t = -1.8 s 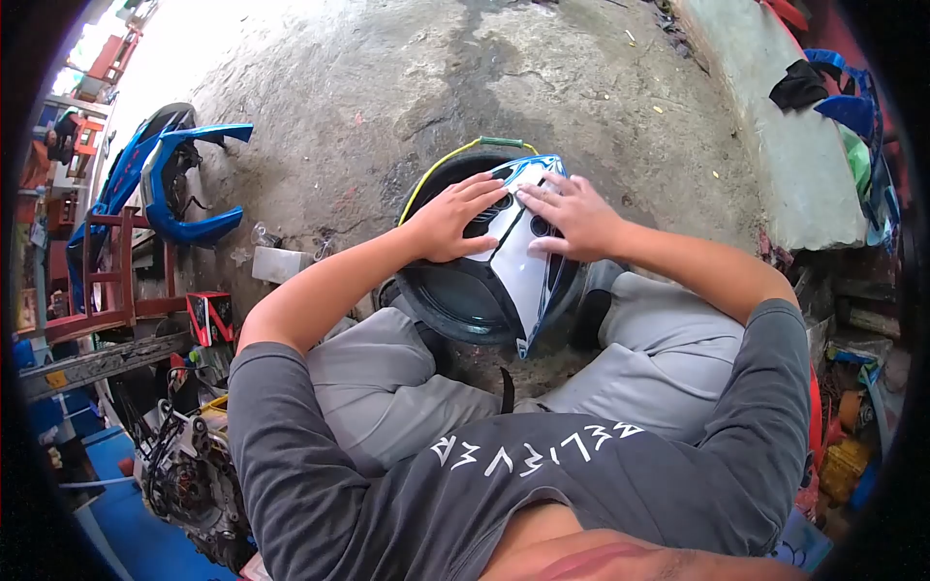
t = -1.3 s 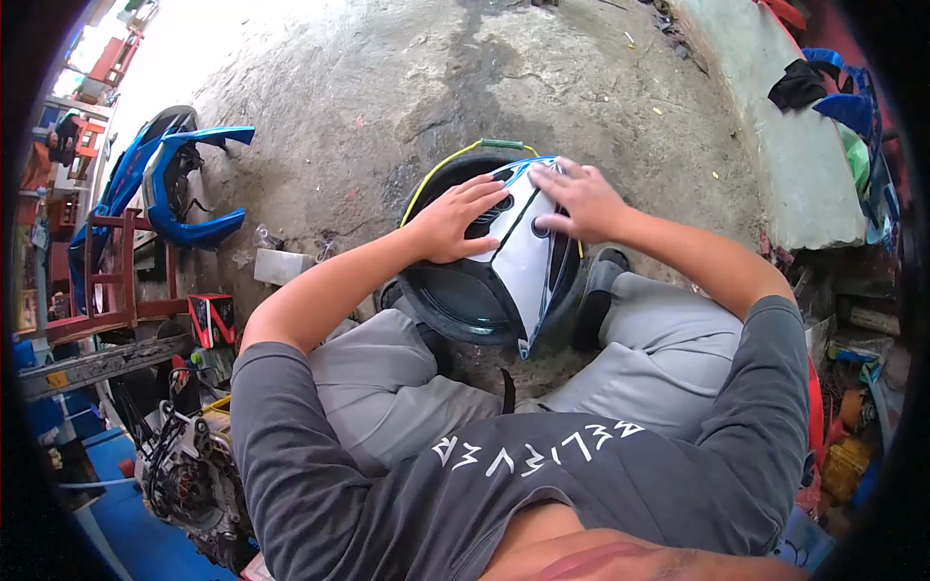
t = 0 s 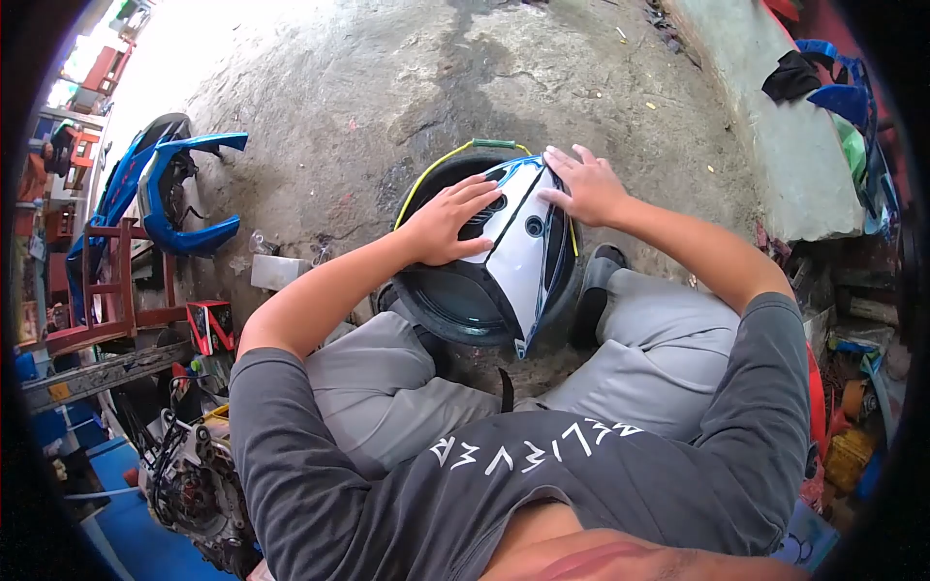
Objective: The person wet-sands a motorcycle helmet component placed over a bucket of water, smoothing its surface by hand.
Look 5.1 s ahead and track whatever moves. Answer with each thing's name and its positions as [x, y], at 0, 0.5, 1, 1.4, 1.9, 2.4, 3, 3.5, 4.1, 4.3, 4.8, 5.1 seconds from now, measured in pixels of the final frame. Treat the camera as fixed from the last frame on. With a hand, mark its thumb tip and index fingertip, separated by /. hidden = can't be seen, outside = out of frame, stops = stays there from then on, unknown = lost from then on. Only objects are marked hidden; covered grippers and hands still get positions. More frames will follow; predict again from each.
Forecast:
right hand: [540, 195]/[549, 153] [526, 217]/[527, 171] [521, 242]/[511, 190] [518, 231]/[516, 186] [535, 205]/[533, 165] [539, 200]/[539, 162] [532, 222]/[519, 185] [538, 209]/[533, 169] [538, 238]/[525, 197] [543, 208]/[540, 168] [535, 231]/[527, 188] [537, 223]/[533, 176]

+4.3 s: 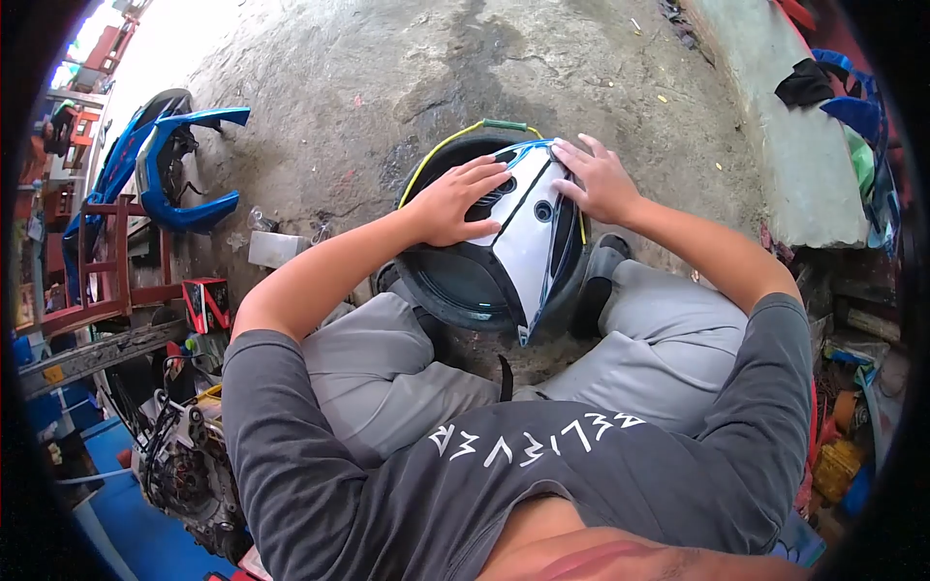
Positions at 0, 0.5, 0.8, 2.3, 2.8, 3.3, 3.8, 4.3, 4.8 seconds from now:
right hand: [553, 193]/[552, 152] [544, 216]/[538, 171] [546, 208]/[544, 160] [538, 239]/[523, 192] [535, 235]/[519, 193] [538, 218]/[529, 172] [547, 192]/[548, 149] [548, 195]/[549, 154] [542, 207]/[539, 164]

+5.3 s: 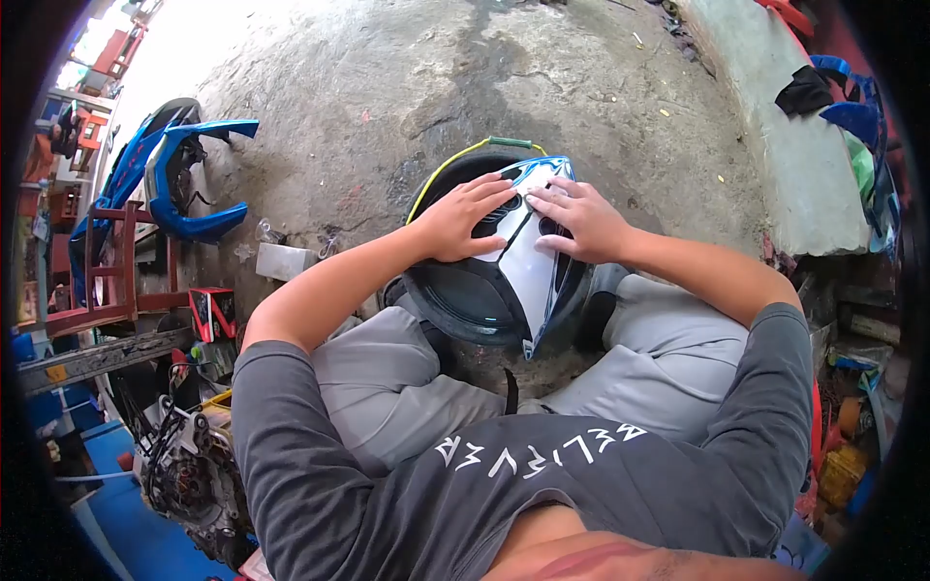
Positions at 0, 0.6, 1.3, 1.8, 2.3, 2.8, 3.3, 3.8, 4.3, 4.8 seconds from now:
right hand: [543, 244]/[531, 197] [553, 212]/[556, 165] [532, 261]/[521, 208] [540, 239]/[534, 188] [548, 208]/[549, 168] [550, 203]/[557, 164] [541, 217]/[545, 177] [540, 239]/[535, 197] [543, 265]/[527, 213] [537, 233]/[532, 185]

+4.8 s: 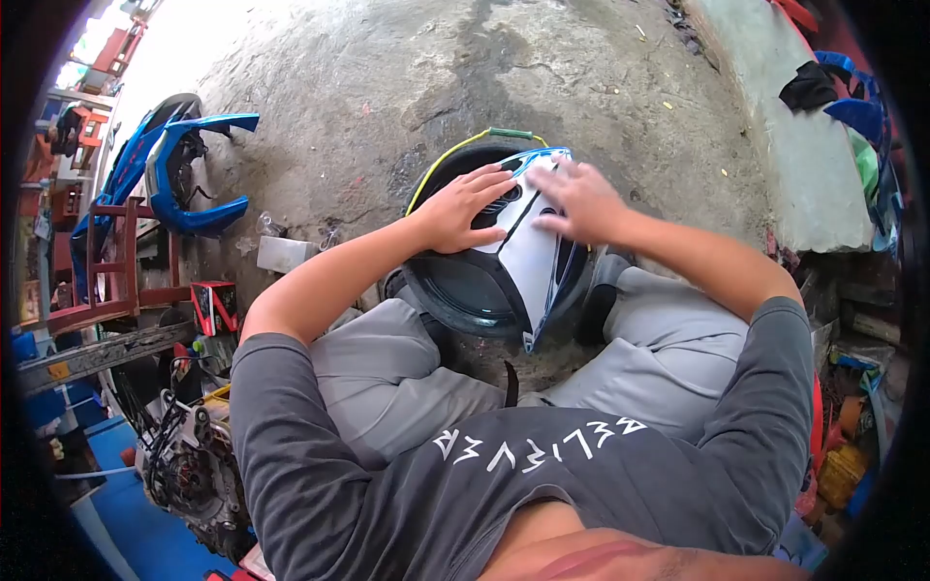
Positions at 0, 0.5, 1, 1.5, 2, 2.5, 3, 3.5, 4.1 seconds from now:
small piece of sandpaper: hidden hidden [528, 188] [549, 159] [538, 172] [521, 196] [539, 167] [546, 161] [529, 187]
right hand: [537, 225]/[533, 176] [538, 210]/[547, 163] [531, 227]/[525, 183] [547, 202]/[547, 157] [540, 214]/[537, 169] [531, 236]/[524, 187] [549, 206]/[544, 162] [552, 205]/[549, 160] [539, 226]/[538, 183]

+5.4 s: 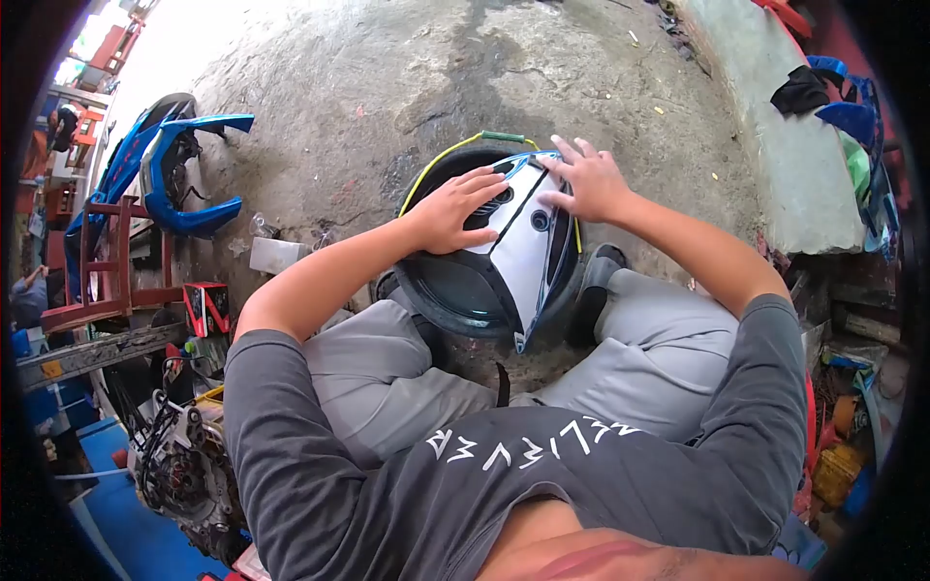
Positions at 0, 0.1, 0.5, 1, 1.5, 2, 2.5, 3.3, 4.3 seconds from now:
small piece of sandpaper: [541, 163] [536, 166] [516, 180] [524, 176] [542, 160] [536, 172] [515, 193] hidden hidden
right hand: [541, 204]/[540, 162] [538, 203]/[539, 162] [523, 223]/[522, 179] [530, 212]/[531, 168] [542, 194]/[544, 160] [538, 212]/[535, 173] [534, 232]/[521, 189] [532, 219]/[532, 177] [532, 239]/[525, 190]

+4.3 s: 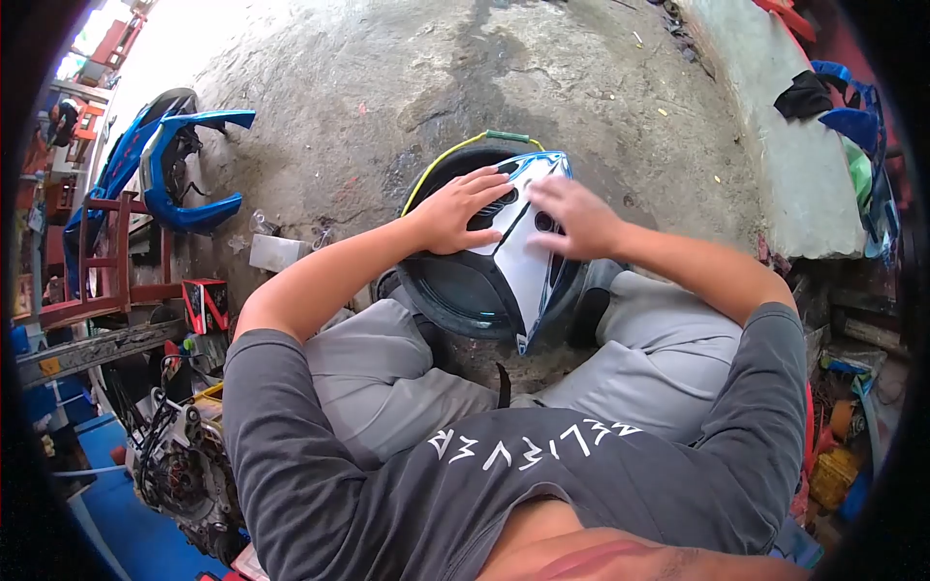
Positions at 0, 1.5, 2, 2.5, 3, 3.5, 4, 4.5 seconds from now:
right hand: [536, 240]/[530, 191] [531, 243]/[526, 190] [545, 215]/[545, 172] [542, 220]/[546, 179] [530, 245]/[531, 204] [527, 264]/[519, 228] [530, 251]/[524, 208] [538, 237]/[530, 196]

